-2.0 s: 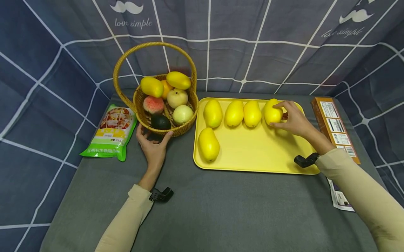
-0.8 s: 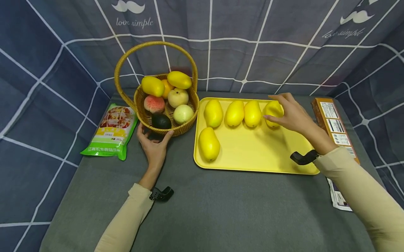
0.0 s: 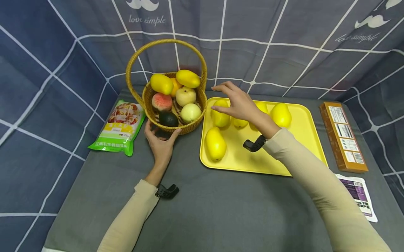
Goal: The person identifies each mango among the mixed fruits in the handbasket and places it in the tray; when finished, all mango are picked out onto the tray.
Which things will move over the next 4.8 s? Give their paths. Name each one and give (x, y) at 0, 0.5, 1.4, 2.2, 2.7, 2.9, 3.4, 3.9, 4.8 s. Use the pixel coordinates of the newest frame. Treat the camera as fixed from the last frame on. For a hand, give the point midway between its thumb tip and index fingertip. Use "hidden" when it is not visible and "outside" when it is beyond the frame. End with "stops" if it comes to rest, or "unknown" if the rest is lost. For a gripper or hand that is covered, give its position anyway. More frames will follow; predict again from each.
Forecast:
yellow mango: (162, 84) (162, 84) (161, 83) (163, 84) (172, 90) (175, 92) (185, 95) (196, 104) (239, 131)
right hand: (210, 98) (183, 97) (158, 86) (161, 87) (172, 94) (174, 97) (185, 101) (196, 111) (239, 141)

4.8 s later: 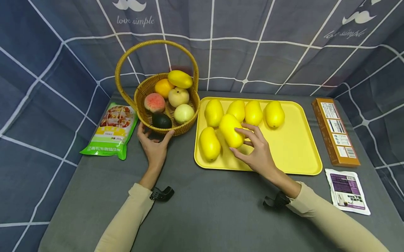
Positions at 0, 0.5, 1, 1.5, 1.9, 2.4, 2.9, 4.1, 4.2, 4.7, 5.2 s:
yellow mango: (231, 130) (234, 140) (230, 140) stops
right hand: (232, 141) (235, 149) (231, 148) (230, 148) (233, 144) (211, 122) (187, 103) (170, 86) stops

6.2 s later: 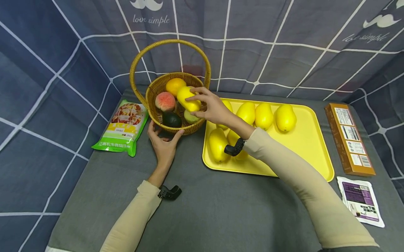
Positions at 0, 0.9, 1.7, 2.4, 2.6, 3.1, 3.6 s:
yellow mango: (189, 99) (212, 107) (246, 124) (264, 139) (264, 143) stops
right hand: (186, 106) (210, 116) (244, 136) (262, 150) (262, 154) stops

